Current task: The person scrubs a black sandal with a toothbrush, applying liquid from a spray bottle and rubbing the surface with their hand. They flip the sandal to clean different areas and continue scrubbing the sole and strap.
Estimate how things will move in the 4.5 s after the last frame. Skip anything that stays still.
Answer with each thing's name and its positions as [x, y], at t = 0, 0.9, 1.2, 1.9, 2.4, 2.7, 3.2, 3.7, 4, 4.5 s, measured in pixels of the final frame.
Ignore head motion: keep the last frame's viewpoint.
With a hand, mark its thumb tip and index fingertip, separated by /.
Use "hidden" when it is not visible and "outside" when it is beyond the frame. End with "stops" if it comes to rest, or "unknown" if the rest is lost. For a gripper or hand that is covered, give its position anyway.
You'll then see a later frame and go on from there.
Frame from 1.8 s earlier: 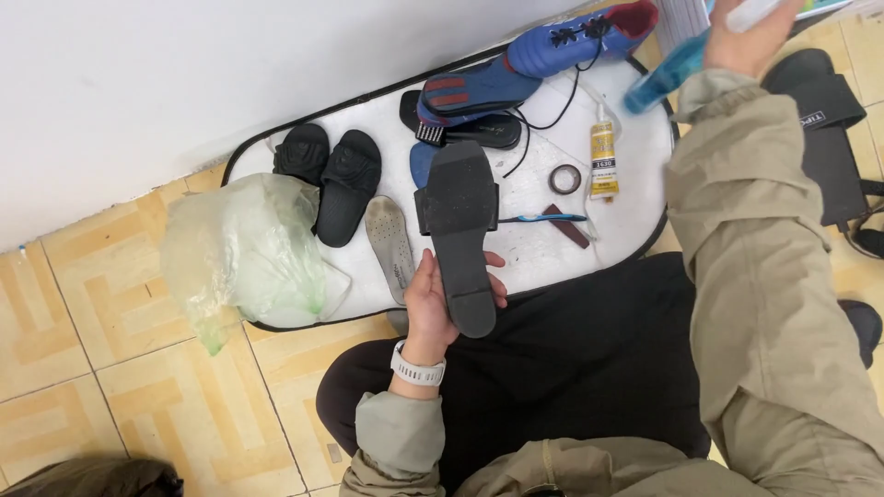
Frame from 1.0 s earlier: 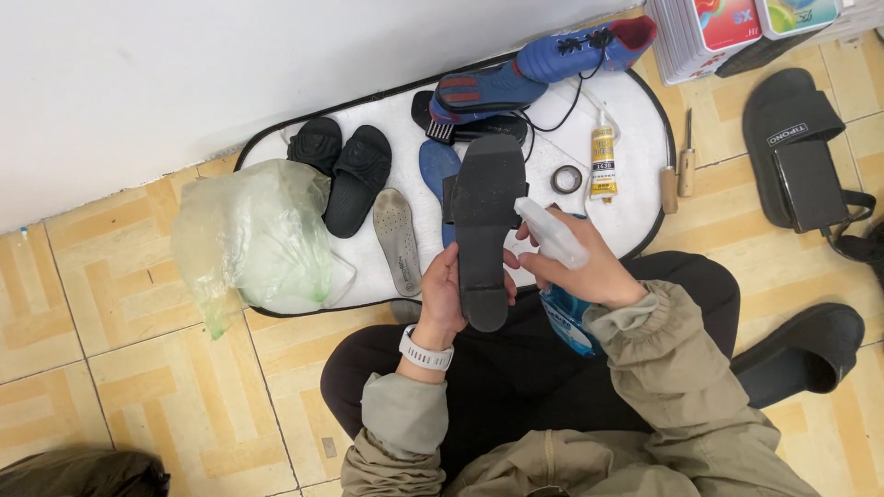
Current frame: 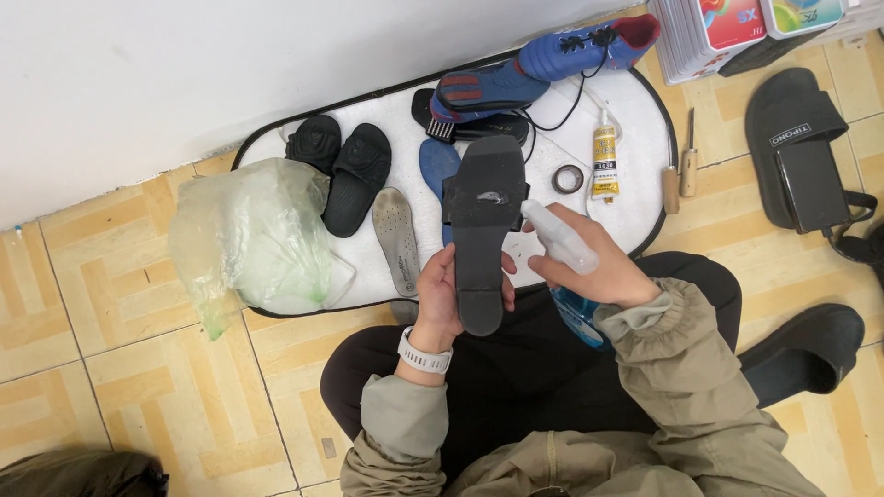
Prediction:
black square-toed sandal: [483, 229] [472, 213] [472, 214] [471, 221] [474, 222] [476, 226] [494, 229] stops
blue spray bottle: [573, 286] [678, 59] [669, 70] stops
blue and white toothbrush: [561, 204] [561, 204] [535, 189] [568, 160] [505, 173] [512, 177] [531, 160] [562, 163] [569, 158] [560, 189]
left hand: [447, 242]/[515, 261] [445, 227]/[495, 235] [440, 226]/[498, 238] [437, 232]/[499, 251] [442, 231]/[502, 251] [446, 233]/[504, 255] [466, 238]/[507, 245] stops
right hand: [530, 259]/[524, 235] [664, 81]/[712, 43] [555, 212]/[550, 199] [599, 194]/[601, 188] [568, 213]/[564, 210] [569, 217]/[565, 217] [577, 208]/[571, 200] [618, 210]/[610, 201] [618, 205]/[609, 194] [604, 225]/[598, 221]

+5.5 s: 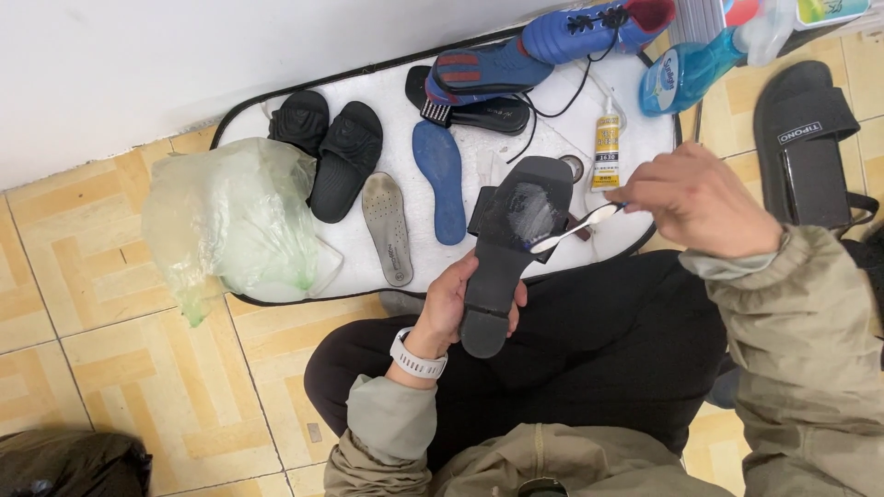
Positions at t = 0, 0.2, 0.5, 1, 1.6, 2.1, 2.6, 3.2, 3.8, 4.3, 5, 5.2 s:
blue and white toothbrush: [602, 213] [601, 201] [595, 197] [618, 157] [623, 170] [612, 187] [553, 224] [557, 220] [571, 218] [578, 214] [554, 237] [572, 217]
left hand: [477, 257]/[516, 261] [476, 257]/[515, 262] [476, 257]/[513, 261] [477, 262]/[517, 267] [475, 260]/[514, 263] [478, 260]/[516, 265] [482, 256]/[517, 265] [496, 309]/[522, 263] [496, 311]/[522, 270] [497, 307]/[520, 259] [498, 311]/[518, 285] [495, 308]/[512, 280]
right hand: [650, 192]/[613, 202] [655, 171]/[611, 191] [652, 163]/[604, 182] [674, 134]/[639, 140] [666, 152]/[642, 160] [664, 160]/[628, 175] [598, 193]/[568, 200] [600, 191]/[576, 207] [613, 196]/[591, 211] [616, 192]/[600, 198] [597, 226]/[573, 228] [600, 212]/[589, 215]

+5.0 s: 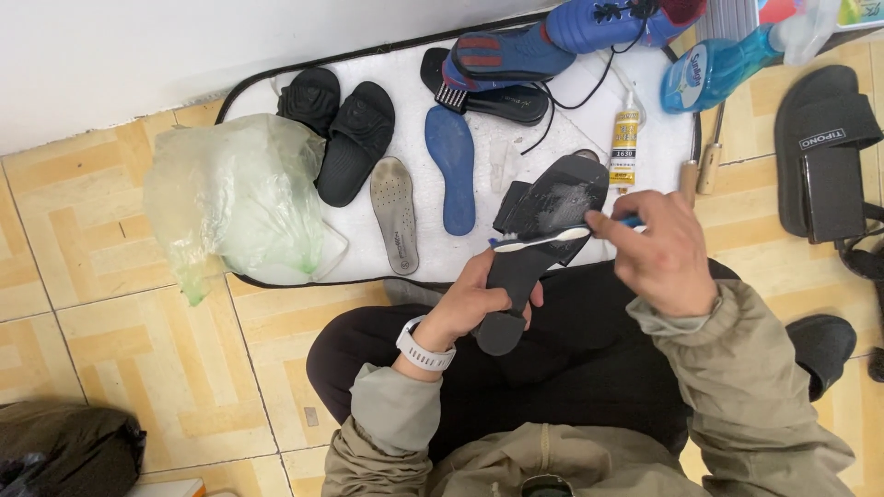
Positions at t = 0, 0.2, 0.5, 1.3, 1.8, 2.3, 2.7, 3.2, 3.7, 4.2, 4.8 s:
black square-toed sandal: [533, 244] [533, 246] [534, 247] [529, 243] [529, 243] [525, 233] [520, 232] [517, 229] [519, 235] [515, 233] [526, 246]
blue and white toothbrush: [573, 233] [593, 214] [610, 214] [648, 191] [614, 202] [585, 206] [577, 197] [559, 206] [585, 198] [634, 173] [607, 212]
left hand: [512, 305]/[535, 280] [510, 302]/[530, 274] [511, 304]/[532, 279] [507, 301]/[530, 264] [507, 302]/[531, 266] [504, 288]/[526, 260] [507, 287]/[525, 260] [501, 283]/[522, 262] [505, 289]/[521, 263] [503, 290]/[519, 256] [509, 297]/[527, 268]
right hand: [618, 224]/[593, 225] [622, 210]/[610, 213] [630, 221]/[625, 223] [659, 209]/[663, 202] [628, 217]/[629, 206] [590, 228]/[597, 216] [580, 220]/[582, 211] [568, 234]/[572, 218] [597, 222]/[601, 206] [649, 197]/[653, 185] [628, 225]/[626, 219]

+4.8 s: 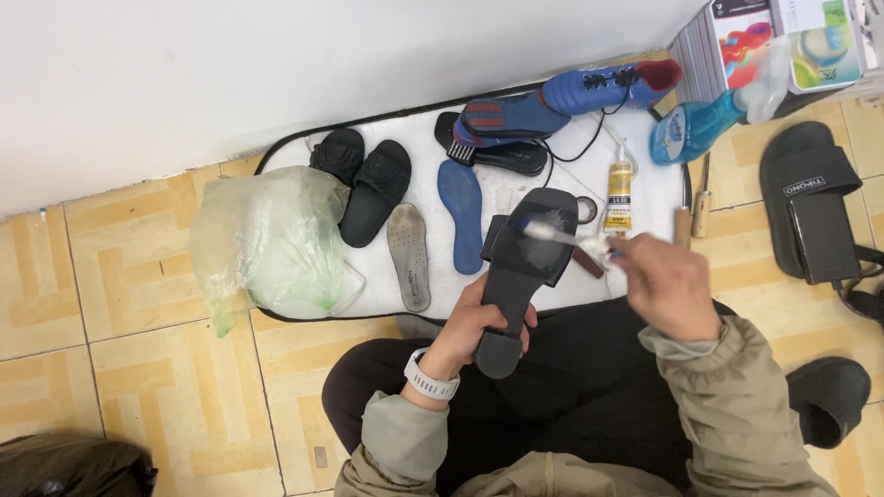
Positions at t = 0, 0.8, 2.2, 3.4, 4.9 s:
black square-toed sandal: [521, 275] [517, 275] [514, 273] [511, 272] outside
blue and white toothbrush: [594, 246] [621, 232] [621, 220] [619, 198] [736, 69]
left hand: [507, 321]/[522, 294] [506, 322]/[519, 293] [490, 291]/[519, 281] [501, 294]/[518, 291] outside
right hand: [614, 257]/[611, 251] [638, 243]/[634, 234] [643, 212]/[634, 215] [627, 209]/[622, 203] [737, 59]/[727, 58]

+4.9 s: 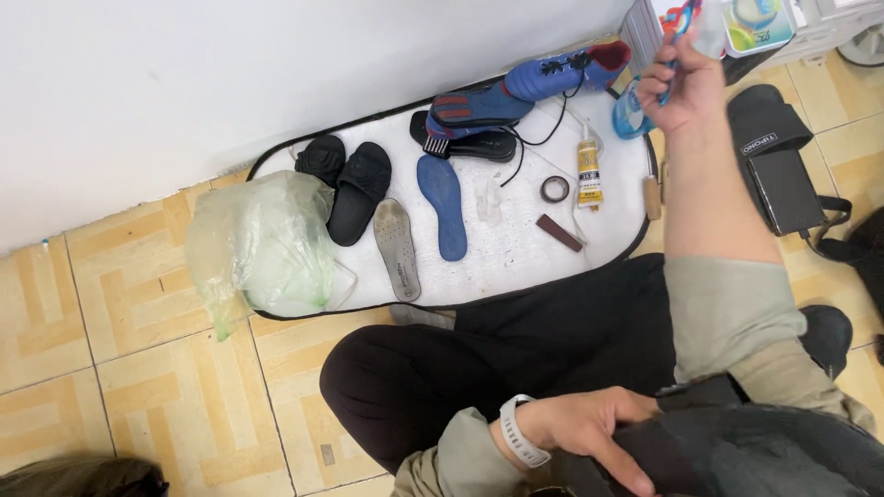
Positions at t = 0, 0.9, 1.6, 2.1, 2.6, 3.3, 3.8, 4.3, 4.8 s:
black square-toed sandal: [718, 450] [369, 136] [342, 130] [382, 106] [489, 185] [500, 186] [498, 189] stops
blue and white toothbrush: [677, 44] [442, 283] [394, 343] outside [554, 206] [537, 190] [557, 167] [579, 135] [552, 144]
left hand: [642, 475]/[673, 463] [409, 155]/[407, 142] [371, 162]/[367, 150] [407, 153]/[408, 145] [454, 192]/[500, 213] [472, 191]/[509, 210] [470, 196]/[505, 215] [471, 198]/[502, 226] [462, 193]/[497, 221]
right hand: [676, 35]/[667, 36] [427, 326]/[440, 284] [416, 382]/[433, 374] outside [574, 220]/[573, 218] [558, 186]/[558, 180] [563, 173]/[566, 170] [580, 142]/[584, 141] [559, 133]/[568, 135]

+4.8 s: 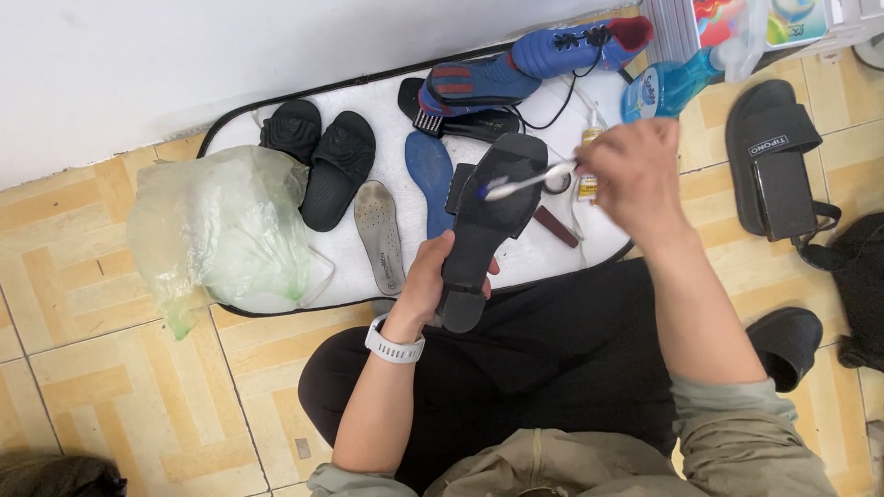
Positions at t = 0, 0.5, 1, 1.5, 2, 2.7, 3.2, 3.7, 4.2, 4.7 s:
blue and white toothbrush: [559, 170] [534, 198] [585, 143] [621, 128] [586, 151] [583, 181] [606, 175] [623, 131] [574, 186] [533, 217]
right hand: [570, 158]/[579, 161] [560, 173]/[569, 172] [582, 147]/[591, 142] [640, 137]/[636, 140] [601, 148]/[611, 145] [589, 181]/[593, 177] [611, 174]/[614, 174] [638, 135]/[631, 144] [590, 165]/[602, 164] [553, 192]/[565, 189]

